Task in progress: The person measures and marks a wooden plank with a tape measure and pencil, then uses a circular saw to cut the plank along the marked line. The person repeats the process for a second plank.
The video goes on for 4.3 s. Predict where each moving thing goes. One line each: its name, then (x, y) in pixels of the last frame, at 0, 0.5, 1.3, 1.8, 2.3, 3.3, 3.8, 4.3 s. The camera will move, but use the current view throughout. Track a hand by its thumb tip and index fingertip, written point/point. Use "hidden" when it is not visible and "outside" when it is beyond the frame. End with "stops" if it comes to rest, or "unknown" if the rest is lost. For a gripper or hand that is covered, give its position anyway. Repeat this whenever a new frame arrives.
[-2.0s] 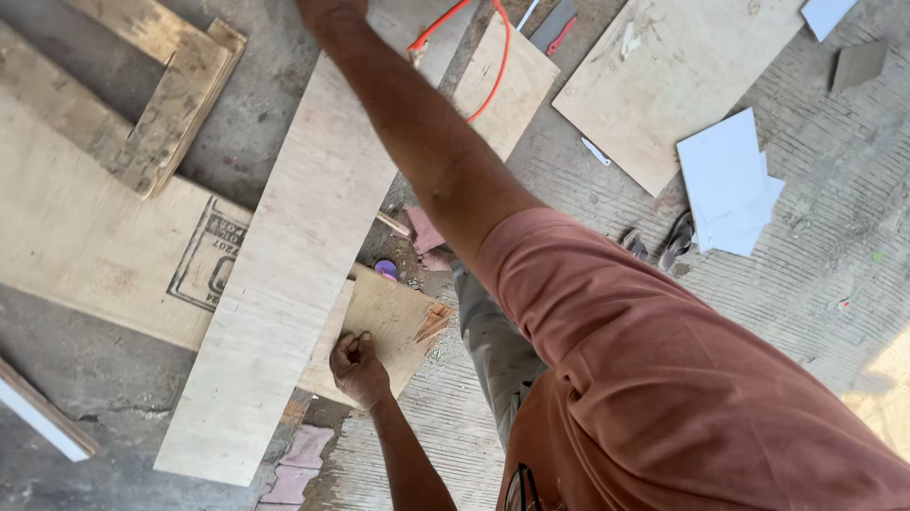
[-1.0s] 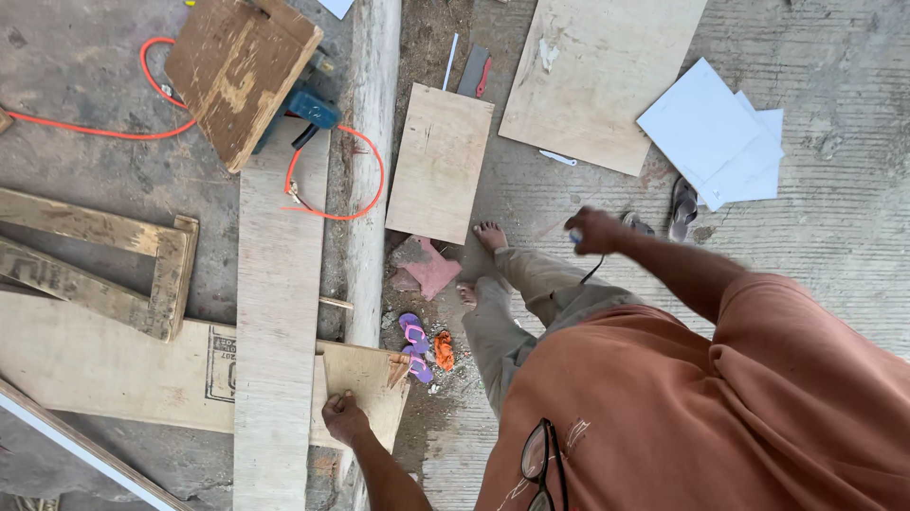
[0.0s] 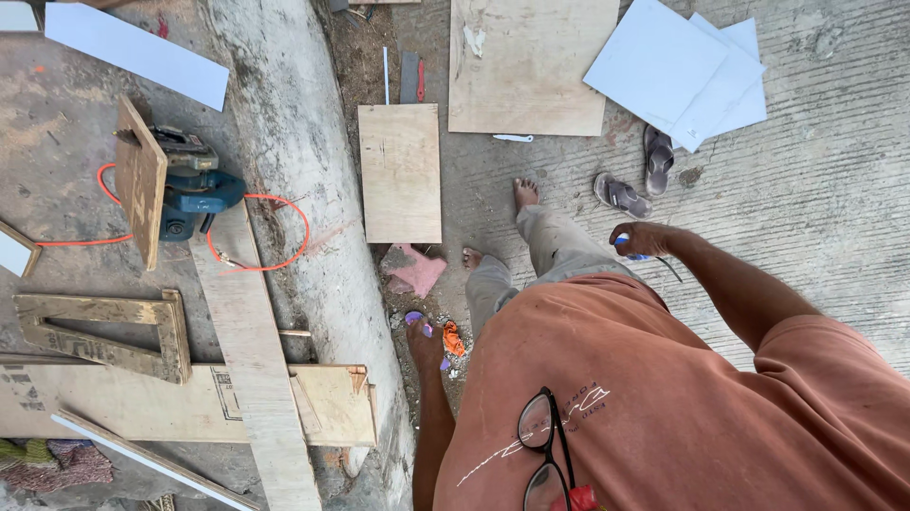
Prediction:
blue and white tape measure: (626, 243) (644, 217) (586, 62) (626, 62) (619, 52) outside (467, 226) (427, 271)
dark green pencil: hidden hidden hidden hidden (378, 18) (449, 143) (446, 260) (433, 330)
left hand: (441, 314)/(416, 305) (445, 238)/(429, 230) (397, 49)/(395, 63) unknown
right hand: (612, 255)/(604, 244) (629, 227)/(628, 217) (576, 73)/(576, 52) (623, 81)/(609, 53) (627, 65)/(609, 34) outside (488, 224)/(458, 244) (436, 277)/(423, 279)

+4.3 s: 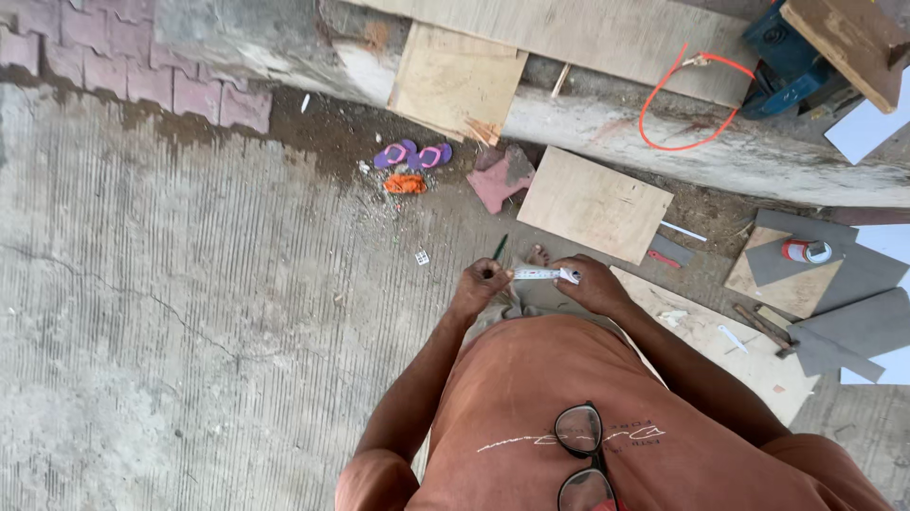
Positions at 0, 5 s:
blue and white tape measure: (564, 275) (462, 78)
dark green pencil: (498, 251) (426, 59)
left hand: (511, 272)/(501, 279) (444, 63)/(441, 63)

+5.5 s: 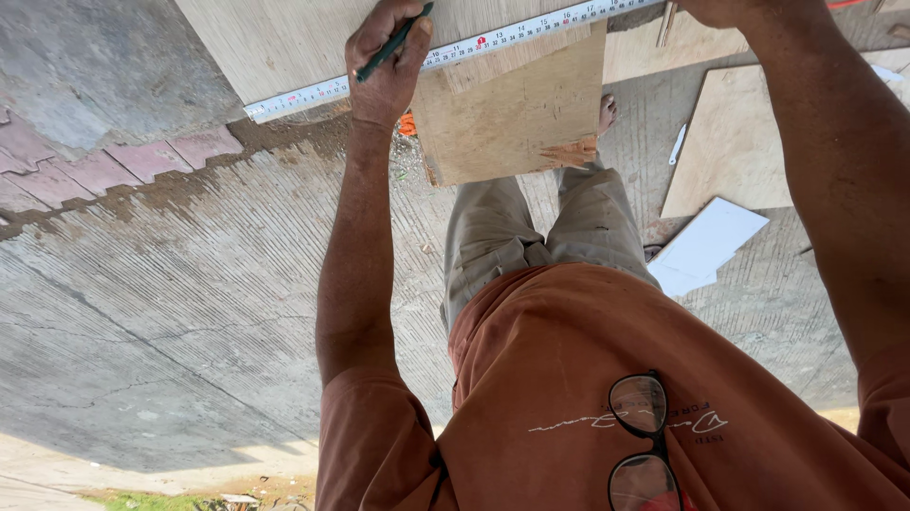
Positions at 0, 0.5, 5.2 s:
blue and white tape measure: (483, 43) outside (595, 31)
dark green pencil: (394, 43) (332, 23) (344, 37)
left hand: (423, 22)/(416, 15) outside (375, 20)/outside

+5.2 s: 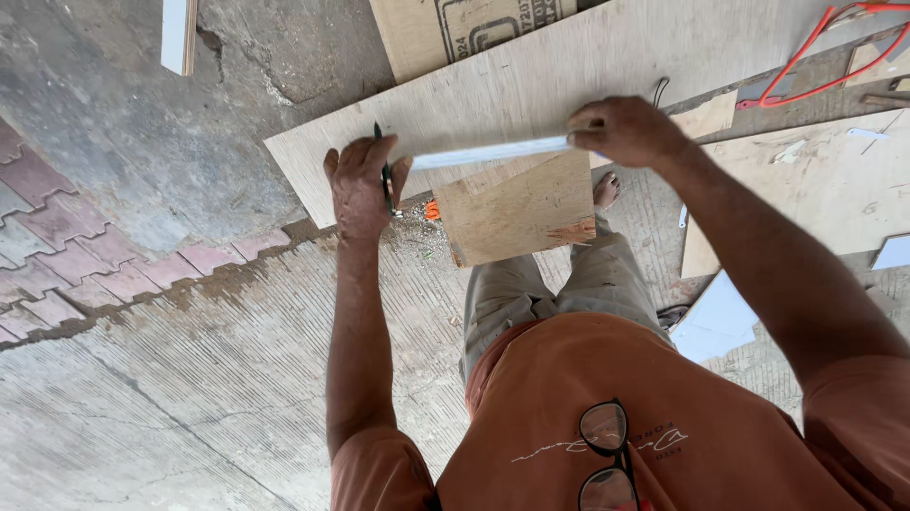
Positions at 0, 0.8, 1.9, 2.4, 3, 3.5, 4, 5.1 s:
dark green pencil: (384, 168) (307, 11) (313, 47) stops
long pale plywood plank: (569, 82) (569, 82) (579, 117) (565, 121) (571, 117) (561, 109) (570, 107) (583, 127)
small thin plywood strip: (491, 176) (491, 176) (514, 61) (521, 65) (529, 71) (456, 83) (459, 79) (485, 94)
left hand: (405, 150)/(389, 134) (333, 30)/outside (529, 84)/(524, 72) unknown
right hand: (573, 136)/(578, 117) outside (688, 115)/(685, 129) (683, 118)/(677, 121) (636, 139)/(624, 132) (638, 127)/(628, 115) (644, 124)/(630, 113) (540, 200)/(537, 196)

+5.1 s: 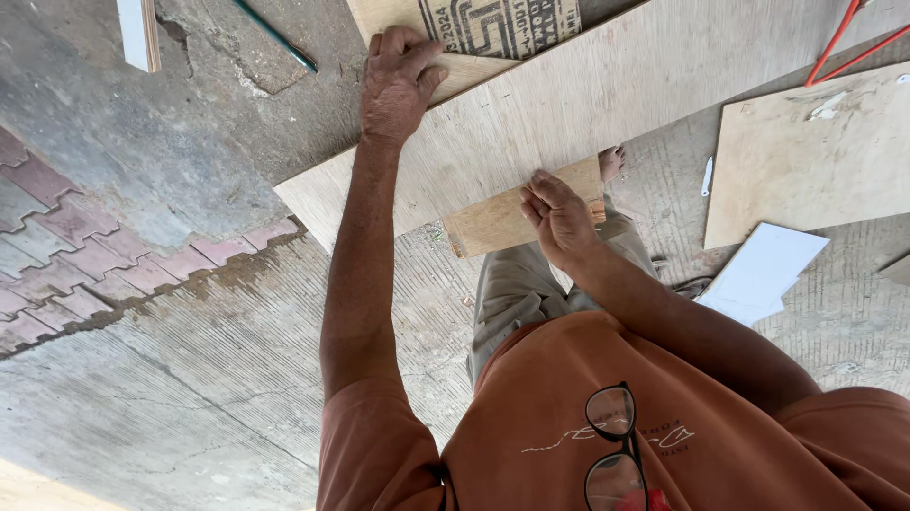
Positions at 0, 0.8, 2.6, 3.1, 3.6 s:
long pale plywood plank: (576, 102) (568, 106) (588, 87) stops
small thin plywood strip: (466, 71) (435, 84) (425, 77) (425, 77) hidden
left hand: (449, 77)/(443, 48) (403, 94)/(393, 78) outside outside unknown
right hand: (536, 182)/(534, 177) (542, 168)/(540, 181) (545, 177)/(543, 183) (571, 236)/(573, 227) (564, 194)/(568, 166)

